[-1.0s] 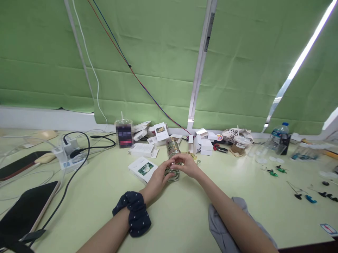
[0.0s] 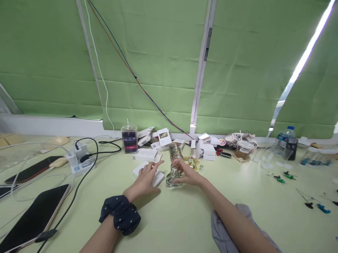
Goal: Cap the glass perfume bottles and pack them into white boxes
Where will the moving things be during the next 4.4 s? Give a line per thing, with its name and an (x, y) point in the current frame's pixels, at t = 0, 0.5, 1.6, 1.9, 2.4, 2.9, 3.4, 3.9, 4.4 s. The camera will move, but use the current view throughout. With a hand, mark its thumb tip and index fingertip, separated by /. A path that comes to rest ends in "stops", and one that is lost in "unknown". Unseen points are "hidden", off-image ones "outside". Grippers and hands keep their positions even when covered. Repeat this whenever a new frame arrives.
round glass perfume bottle: (173, 179) (173, 180) (168, 173) (170, 176) hidden hidden hidden hidden hidden
silver perfume cap: (174, 167) (174, 169) (174, 164) (172, 168) (171, 176) (171, 180) hidden hidden hidden
white box with green picture: (149, 174) (152, 174) (170, 190) (170, 191) (169, 191) (171, 188) (169, 187) (162, 185) (163, 184)
left hand: (158, 190)/(164, 162) (153, 170)/(157, 161) (166, 172)/(171, 164) (168, 172)/(171, 168) (168, 177)/(170, 173) (171, 187)/(169, 176) (165, 176)/(165, 174) (158, 173)/(151, 170) (158, 175)/(161, 177)
right hand: (173, 184)/(173, 166) (174, 187)/(171, 166) (171, 179)/(170, 159) (170, 178)/(168, 163) (170, 178)/(165, 175) (180, 197)/(169, 171) (173, 175)/(173, 167) (169, 173)/(169, 173) (169, 174)/(171, 175)

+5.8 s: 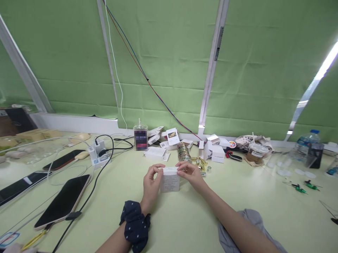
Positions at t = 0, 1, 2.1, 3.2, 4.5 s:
white box with green picture: (170, 181) (171, 179) (120, 158) (121, 153) (120, 155)
left hand: (162, 169)/(160, 177) (173, 177)/(170, 173) (124, 158)/(118, 152) (131, 152)/(126, 145) (162, 164)/(159, 157)
right hand: (178, 173)/(178, 171) (178, 174)/(179, 174) (176, 175)/(174, 174) (175, 175)/(174, 180) (173, 181)/(173, 185)

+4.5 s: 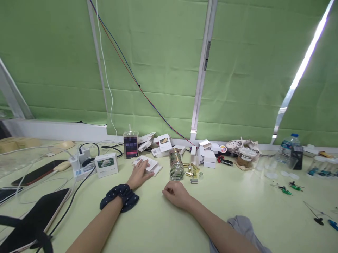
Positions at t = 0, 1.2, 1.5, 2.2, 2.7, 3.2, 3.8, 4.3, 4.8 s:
white box with green picture: (146, 164) (156, 184) (155, 184) (149, 187) (145, 175) (154, 185) (156, 181) stops
left hand: (153, 173)/(151, 165) (157, 207)/(164, 184) (152, 209)/(158, 175) (146, 184)/(148, 169) (144, 185)/(143, 168) (151, 205)/(158, 179) (154, 193)/(158, 177) (154, 188)/(157, 177) (154, 187)/(156, 176)
right hand: (164, 192)/(164, 196) (165, 196)/(162, 194) (165, 197)/(162, 194) (169, 191)/(160, 189) (166, 192)/(159, 184) (162, 201)/(159, 186) (165, 195)/(161, 181) (166, 188)/(162, 180) (165, 186)/(163, 178)

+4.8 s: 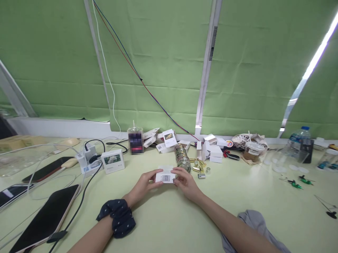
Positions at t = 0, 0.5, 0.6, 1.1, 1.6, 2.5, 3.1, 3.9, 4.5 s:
left hand: (162, 182)/(163, 172) (162, 181)/(163, 172) (163, 181)/(164, 172) (162, 180)/(163, 172) (163, 182)/(164, 172) (163, 184)/(162, 173) (160, 177)/(158, 170) (163, 183)/(158, 174) (164, 186)/(161, 163)
right hand: (174, 181)/(170, 173) (175, 179)/(170, 172) (175, 179)/(170, 172) (174, 183)/(171, 171) (173, 184)/(171, 173) (172, 185)/(170, 175) (171, 184)/(171, 179) (173, 189)/(176, 187) (187, 163)/(186, 168)

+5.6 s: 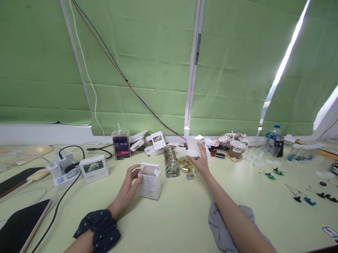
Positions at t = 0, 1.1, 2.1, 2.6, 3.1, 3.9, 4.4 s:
white box with green picture: (150, 182) (149, 187) (142, 220) (142, 209) (146, 210) (155, 217) (154, 211)
white cardboard box insert: (193, 148) (183, 168) (163, 186) (161, 178) (165, 175) (162, 169) (163, 168)
left hand: (141, 175)/(141, 166) (148, 181)/(147, 173) (159, 189)/(164, 188) (153, 180)/(157, 184) (152, 187)/(153, 185) (160, 197)/(158, 183) (158, 191)/(149, 183)
right hand: (189, 155)/(197, 142) (195, 151)/(190, 160) (172, 172)/(172, 167) (175, 164)/(173, 165) (171, 165)/(166, 168) (169, 170)/(170, 164) (167, 172)/(173, 163)

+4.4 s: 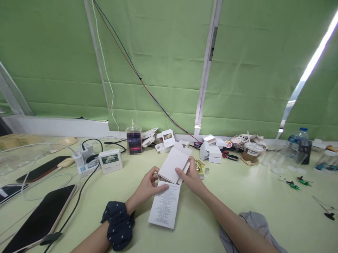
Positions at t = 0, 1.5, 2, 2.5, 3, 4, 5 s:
white box with green picture: (165, 205) (163, 199) (164, 195) (165, 194) (165, 191) (154, 171) (142, 169)
white cardboard box insert: (174, 164) (171, 163) (170, 164) (169, 168) (167, 172) hidden hidden
left hand: (168, 186)/(159, 178) (166, 179)/(158, 173) (163, 178)/(156, 173) (163, 179)/(156, 173) (162, 179)/(156, 169) (161, 184)/(153, 160) (149, 166)/(138, 154)
right hand: (177, 168)/(184, 160) (178, 169)/(188, 148) (176, 174)/(182, 151) (177, 173)/(178, 160) (171, 181)/(168, 179) (160, 209)/(154, 192) (164, 207)/(160, 197)

